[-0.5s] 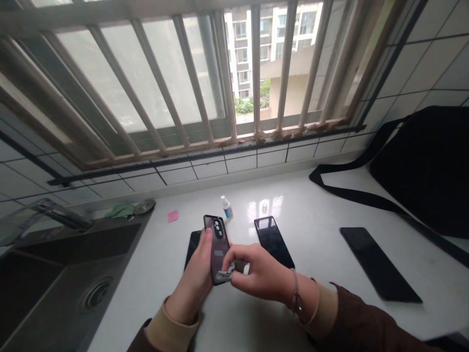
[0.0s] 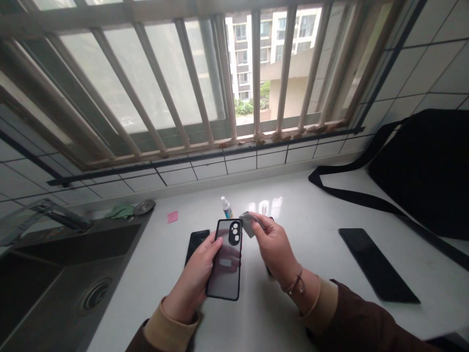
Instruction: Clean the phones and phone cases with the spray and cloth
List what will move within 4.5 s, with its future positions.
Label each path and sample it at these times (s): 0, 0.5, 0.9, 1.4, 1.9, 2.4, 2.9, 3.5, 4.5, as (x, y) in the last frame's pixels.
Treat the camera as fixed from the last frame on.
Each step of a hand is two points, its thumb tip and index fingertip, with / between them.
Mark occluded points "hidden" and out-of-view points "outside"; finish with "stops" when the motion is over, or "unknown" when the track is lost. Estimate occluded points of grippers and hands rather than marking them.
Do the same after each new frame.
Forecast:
translucent black phone case: (226, 258) (211, 244) (191, 238) (200, 232) (215, 241) (210, 243) (224, 247) (202, 239) (231, 249)
small gray cleaning cloth: (249, 223) (220, 247) (219, 257) (214, 264) (210, 272) (219, 252) (218, 249) (211, 262) (236, 223)
left hand: (228, 240)/(230, 234) (207, 232)/(207, 224) (184, 231)/(184, 223) (196, 226)/(202, 226) (205, 227)/(231, 235) (194, 227)/(228, 227) (212, 229)/(242, 234) (190, 230)/(207, 219) (221, 232)/(236, 228)
right hand: (252, 221)/(246, 215) (230, 258)/(216, 248) (230, 266)/(214, 263) (228, 272)/(213, 276) (225, 276)/(204, 274) (230, 258)/(212, 252) (230, 257)/(210, 246) (222, 276)/(208, 271) (248, 239)/(231, 222)

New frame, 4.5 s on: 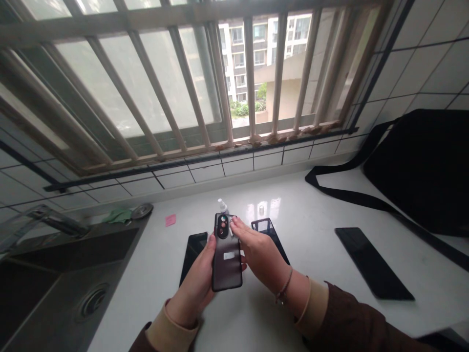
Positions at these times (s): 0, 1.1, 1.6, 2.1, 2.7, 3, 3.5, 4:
translucent black phone case: (227, 251) (227, 262) (206, 244) (224, 251) (233, 253) (233, 252) (232, 256) (232, 256)
small gray cleaning cloth: (232, 226) (222, 232) (220, 285) (239, 240) (240, 239) (239, 241) (247, 230) (238, 241)
left hand: (218, 235)/(233, 231) (221, 239)/(238, 247) (204, 230)/(208, 225) (226, 246)/(223, 232) (244, 295)/(233, 254) (239, 287)/(233, 254) (242, 279)/(231, 252) (230, 239)/(229, 242)
right hand: (244, 241)/(227, 225) (232, 251)/(216, 244) (233, 275)/(211, 281) (244, 238)/(230, 230) (246, 240)/(237, 239) (245, 246)/(235, 242) (249, 225)/(248, 223) (235, 236)/(238, 234)

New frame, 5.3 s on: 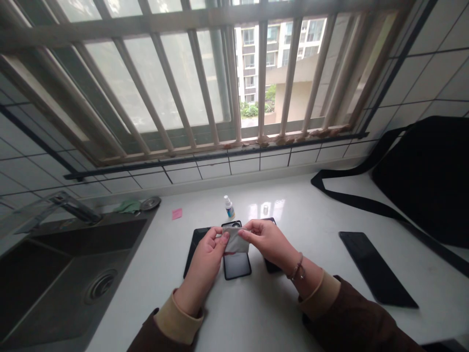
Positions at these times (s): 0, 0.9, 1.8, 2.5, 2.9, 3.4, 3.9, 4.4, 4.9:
left hand: (231, 233)/(230, 235) (232, 234)/(235, 225) (236, 239)/(239, 228) (230, 233)/(233, 237) (229, 234)/(233, 234) (230, 235)/(234, 234) (239, 244)/(241, 246) (242, 247)/(241, 246) (232, 235)/(232, 241)
right hand: (238, 232)/(241, 237) (235, 243)/(237, 243) (240, 227)/(243, 231) (240, 229)/(247, 229) (240, 228)/(243, 221) (237, 233)/(239, 237) (238, 231)/(238, 238) (237, 232)/(238, 237) (238, 231)/(242, 235)

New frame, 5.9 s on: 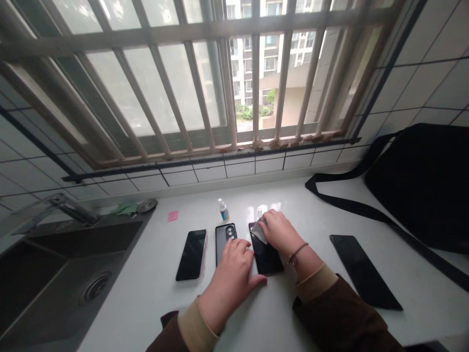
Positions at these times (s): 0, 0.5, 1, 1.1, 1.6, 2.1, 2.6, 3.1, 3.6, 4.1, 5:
small gray cleaning cloth: (259, 231) (256, 231) (240, 230) (242, 229) (235, 217) (218, 244) (214, 250) (255, 206) (216, 245) (217, 248) (241, 216)
black smartphone: (266, 248) (265, 248) (250, 257) (249, 255) (246, 252) (223, 240) (213, 235) (233, 245) (223, 240) (214, 236) (237, 251)
left hand: (265, 282)/(257, 257) (263, 278)/(260, 259) (239, 237)/(258, 240) (236, 236)/(259, 243) (236, 236)/(252, 229) (214, 229)/(232, 224) (202, 227)/(221, 220) (221, 229)/(241, 226) (214, 229)/(230, 226) (204, 226)/(225, 221) (227, 231)/(244, 231)
right hand: (260, 223)/(260, 226) (256, 222)/(256, 223) (242, 219)/(244, 225) (244, 217)/(245, 224) (245, 224)/(233, 217) (220, 265)/(209, 248) (219, 272)/(200, 271) (256, 214)/(251, 205) (217, 273)/(207, 256) (226, 263)/(213, 261) (248, 224)/(240, 216)

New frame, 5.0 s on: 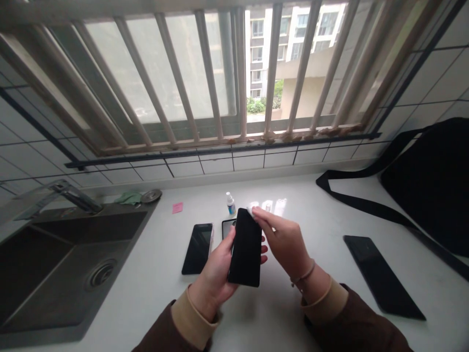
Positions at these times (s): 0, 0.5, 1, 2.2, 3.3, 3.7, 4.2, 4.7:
small gray cleaning cloth: (253, 211) (229, 250) (271, 205) (247, 216) (260, 215) (260, 217) (233, 231) (229, 243)
black smartphone: (246, 247) (227, 234) (238, 240) (244, 251) (249, 266) (238, 250) (225, 239) (198, 235)
left hand: (236, 226)/(255, 227) (219, 222)/(238, 220) (229, 224)/(250, 225) (236, 225)/(256, 231) (242, 232)/(270, 254) (233, 224)/(257, 239) (211, 223)/(230, 217) (177, 229)/(194, 221)
right hand: (260, 220)/(252, 211) (235, 260)/(223, 263) (273, 208)/(268, 201) (257, 229)/(245, 222) (267, 208)/(261, 207) (261, 212)/(256, 211) (240, 235)/(232, 234) (231, 243)/(227, 244)

